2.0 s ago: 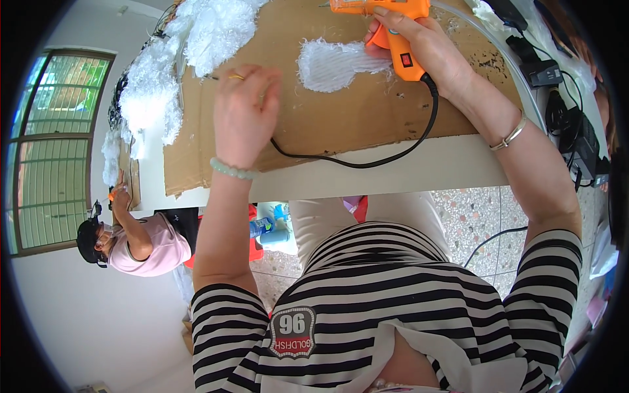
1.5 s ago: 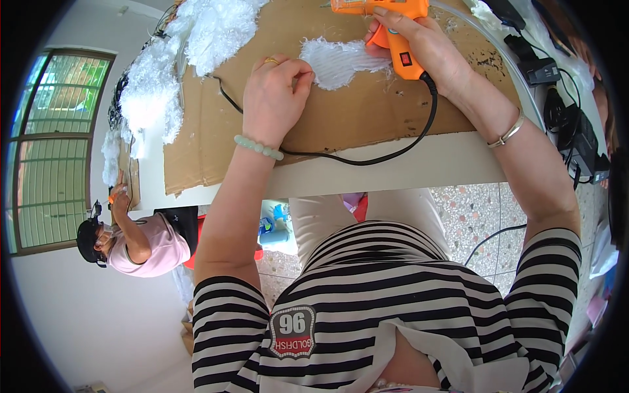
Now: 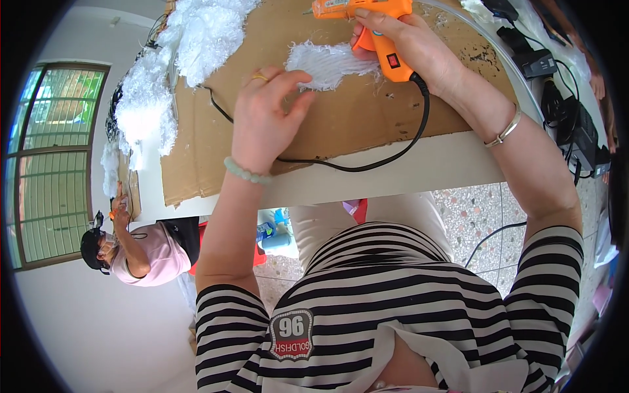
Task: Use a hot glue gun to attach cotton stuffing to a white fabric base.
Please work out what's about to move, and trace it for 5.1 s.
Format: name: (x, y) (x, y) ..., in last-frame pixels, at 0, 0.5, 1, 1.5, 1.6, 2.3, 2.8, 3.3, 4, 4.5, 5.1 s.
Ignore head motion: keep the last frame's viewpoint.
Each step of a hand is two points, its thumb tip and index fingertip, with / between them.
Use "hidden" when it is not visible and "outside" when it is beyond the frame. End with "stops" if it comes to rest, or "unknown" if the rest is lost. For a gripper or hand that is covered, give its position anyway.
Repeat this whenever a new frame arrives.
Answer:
orange hot glue gun: (378, 22) (378, 21) (379, 23) (379, 25) (377, 25) (381, 19) (380, 21) (378, 19) outside (451, 60) (446, 62)
white fringed fabric piece: (329, 64) (332, 61) (331, 60) (327, 66) (327, 66) (327, 66) (331, 61) (328, 62) (345, 59) stops
left hand: (305, 92)/(304, 82) (312, 72)/(311, 69) (327, 102)/(336, 85) (283, 70)/(288, 61) (286, 85)/(291, 76) (282, 79)/(290, 68) (314, 97)/(326, 89) (277, 59)/(288, 45) (303, 60)/(319, 47) (314, 64)/(323, 57) (318, 66)/(323, 60)
right hand: (360, 12)/(354, 30) (361, 12)/(355, 31) (358, 12)/(350, 25) (361, 14)/(352, 25) (361, 18)/(352, 25) (375, 16)/(362, 28) (368, 18)/(360, 31) (363, 14)/(356, 34) outside (436, 73)/(434, 67) (434, 76)/(438, 70)

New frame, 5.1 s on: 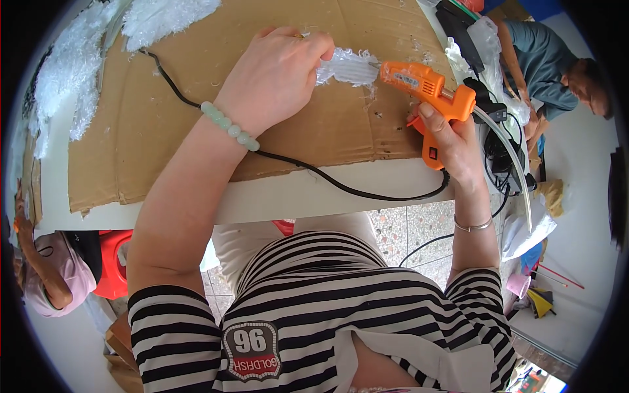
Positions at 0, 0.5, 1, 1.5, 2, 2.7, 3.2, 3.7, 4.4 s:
orange hot glue gun: (432, 98) (431, 96) (433, 100) (433, 104) (429, 106) (410, 97) (455, 80) (458, 57) (449, 57)
white fringed fabric piece: (340, 67) (339, 67) (341, 68) (341, 69) (341, 68) (337, 64) (342, 67) (358, 68) (350, 64)
left hand: (308, 62)/(319, 58) (301, 59)/(319, 56) (309, 62)/(320, 56) (302, 58)/(320, 55) (298, 57)/(317, 55) (310, 58)/(318, 55) (311, 64)/(318, 55) (331, 80)/(333, 71) (330, 74)/(329, 72)
right hand: (422, 108)/(418, 101) (422, 104)/(418, 100) (425, 108)/(419, 107) (425, 114)/(422, 119) (420, 118)/(419, 124) (399, 110)/(401, 110) (460, 80)/(434, 87) (452, 45)/(426, 46) (443, 31)/(427, 25)

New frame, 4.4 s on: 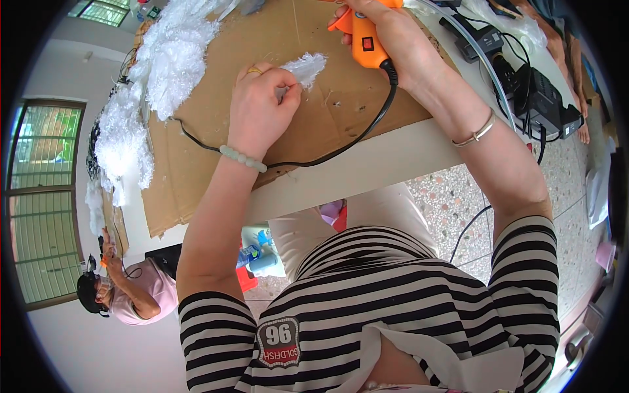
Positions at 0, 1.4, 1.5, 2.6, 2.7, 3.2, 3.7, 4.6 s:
orange hot glue gun: (366, 15) (364, 15) (358, 15) (279, 77) stops
white fringed fabric piece: (301, 73) (287, 97) (287, 102) (247, 74) (249, 73) (251, 80) (253, 78) (246, 73)
left hand: (293, 88)/(290, 87) (276, 83)/(274, 65) (276, 90)/(276, 71) (238, 78)/(237, 66) (238, 78)/(238, 66) (243, 86)/(243, 75) (248, 85)/(244, 68) (239, 81)/(231, 65)
right hand: outside (342, 23)/(342, 23) (340, 27)/(338, 24) (325, 40)/(312, 4) (311, 38)/(303, 5) (245, 36)/(250, 36) (244, 26)/(248, 29) (248, 46)/(250, 49)

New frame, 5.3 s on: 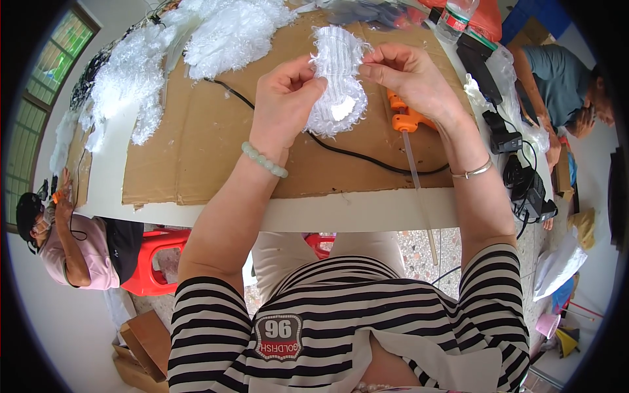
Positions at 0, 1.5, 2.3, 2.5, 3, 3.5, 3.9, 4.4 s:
white fringed fabric piece: (338, 81) (344, 104) (344, 115) (343, 115) (344, 131) (344, 129) (338, 95) (335, 95)
left hand: (325, 81)/(321, 61) (338, 101)/(342, 84) (339, 111)/(341, 94) (337, 112)/(341, 98) (341, 119)/(348, 103) (341, 116)/(347, 98) (329, 91)/(330, 73) (330, 90)/(333, 71)
right hand: (364, 72)/(361, 67) (357, 71)/(354, 69) (358, 76)/(356, 75) (364, 62)/(359, 73) (356, 83)/(354, 81) (355, 77)/(353, 77) (359, 75)/(354, 67) (357, 76)/(350, 69)

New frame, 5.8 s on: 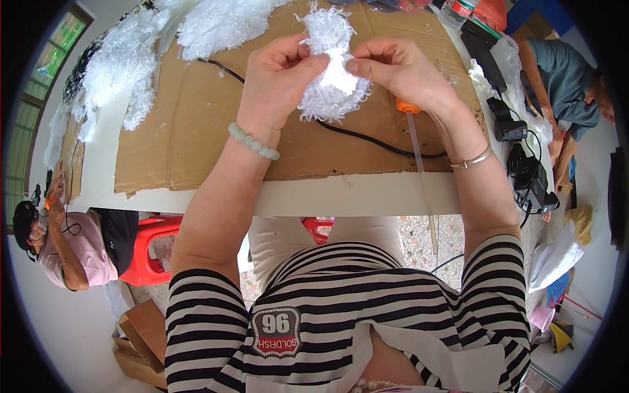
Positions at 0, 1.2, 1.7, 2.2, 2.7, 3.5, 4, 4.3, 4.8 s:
white fringed fabric piece: (331, 67) (352, 36) (352, 37) (350, 37) (329, 55) (311, 46) (171, 35) (134, 75) (144, 93)
left hand: (324, 57)/(325, 42) (315, 49)/(319, 50) (320, 58)/(316, 56) (194, 32)/(194, 35) (321, 63)/(321, 49) (296, 47)/(294, 34) (163, 45)/(159, 48) (120, 77)/(116, 74) (156, 100)/(132, 90)
right hand: (351, 66)/(347, 65) (370, 38)/(369, 37) (364, 41)/(364, 46) (365, 40)/(365, 47) (350, 53)/(350, 50) (424, 14)/(405, 13) (555, 43)/(550, 39) (487, 66)/(473, 62) (447, 92)/(439, 90)

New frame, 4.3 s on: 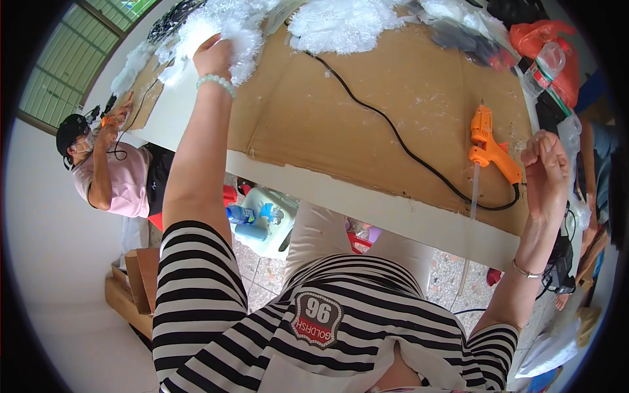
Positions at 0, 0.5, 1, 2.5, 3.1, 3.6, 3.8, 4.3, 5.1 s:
white fringed fabric piece: (239, 41) (243, 61) (241, 59) (191, 65) hidden hidden hidden hidden hidden
stack of white fringed fabric pieces: (244, 63) (244, 65) (242, 64) (188, 70) (189, 82) stops
white fringed fabric piece: hidden hidden hidden hidden (290, 159) (290, 159) (290, 159) (290, 159) (298, 126)
left hand: (226, 38)/(221, 34) (253, 73)/(231, 54) (251, 70)/(228, 49) (196, 71)/(176, 68) (410, 149)/(411, 145) (382, 141)/(380, 134) (303, 125)/(304, 121) (309, 78)/(309, 74) (297, 116)/(304, 85)
right hand: (549, 143)/(540, 136) (513, 157)/(507, 153) (503, 157)/(499, 154) (523, 144)/(515, 150) (450, 170)/(447, 145) (368, 152)/(361, 162) (373, 147)/(368, 155) (326, 146)/(326, 166) (357, 126)/(347, 121)

